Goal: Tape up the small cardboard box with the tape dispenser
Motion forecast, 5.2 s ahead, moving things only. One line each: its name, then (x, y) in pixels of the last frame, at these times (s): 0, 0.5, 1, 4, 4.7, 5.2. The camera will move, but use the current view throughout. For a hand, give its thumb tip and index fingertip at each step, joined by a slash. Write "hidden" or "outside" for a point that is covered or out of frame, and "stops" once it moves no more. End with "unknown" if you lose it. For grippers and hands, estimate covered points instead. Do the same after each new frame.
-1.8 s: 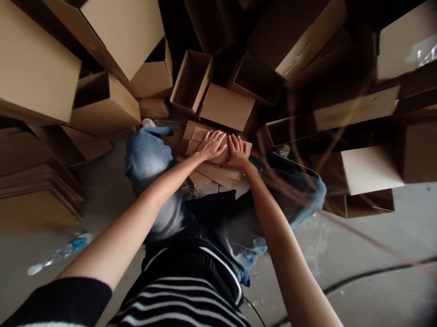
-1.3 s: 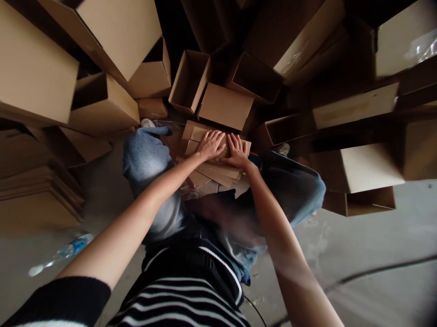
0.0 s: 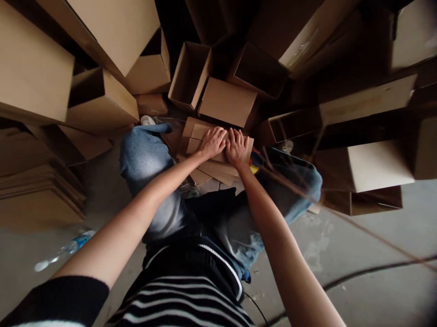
blue and orange tape dispenser: (255, 164) (255, 164) (255, 164) hidden hidden (263, 145)
right hand: (228, 140)/(230, 129) (250, 139)/(248, 132) (235, 169)/(234, 161) unknown

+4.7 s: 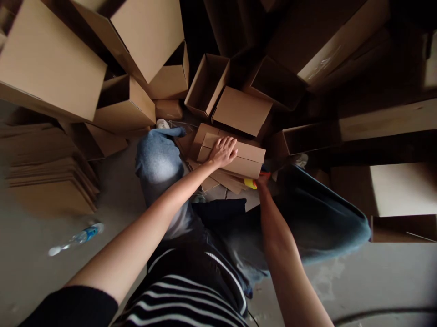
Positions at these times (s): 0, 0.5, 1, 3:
blue and orange tape dispenser: hidden (278, 155) (292, 142) hidden

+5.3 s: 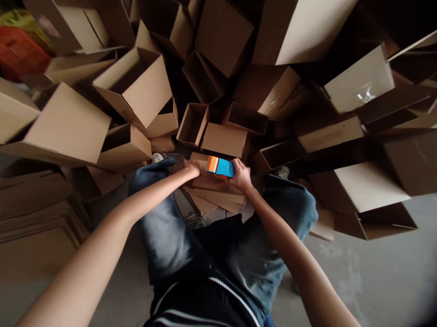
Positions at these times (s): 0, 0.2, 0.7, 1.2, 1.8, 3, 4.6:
blue and orange tape dispenser: (221, 168) (226, 168) (229, 168) (229, 171) (228, 172) (228, 172) (218, 168)
left hand: (208, 171)/(204, 166) (207, 161)/(207, 164) (213, 157)/(218, 168) (214, 158)/(222, 171) (214, 159)/(218, 169) (213, 167)/(220, 166) (205, 161)/(205, 161)
right hand: (224, 172)/(230, 167) (230, 174)/(232, 168) (233, 176)/(236, 168) (234, 179)/(236, 169) (236, 180)/(235, 170) (236, 180)/(235, 170) (232, 177)/(229, 171)

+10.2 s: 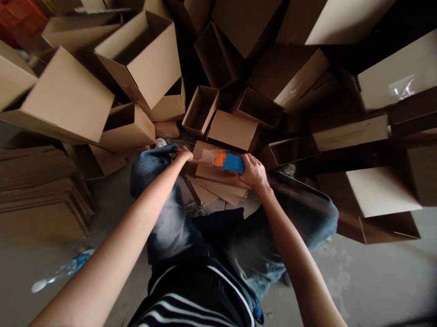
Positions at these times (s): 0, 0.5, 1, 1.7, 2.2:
left hand: (205, 162)/(184, 147) (200, 161)/(199, 156) stops

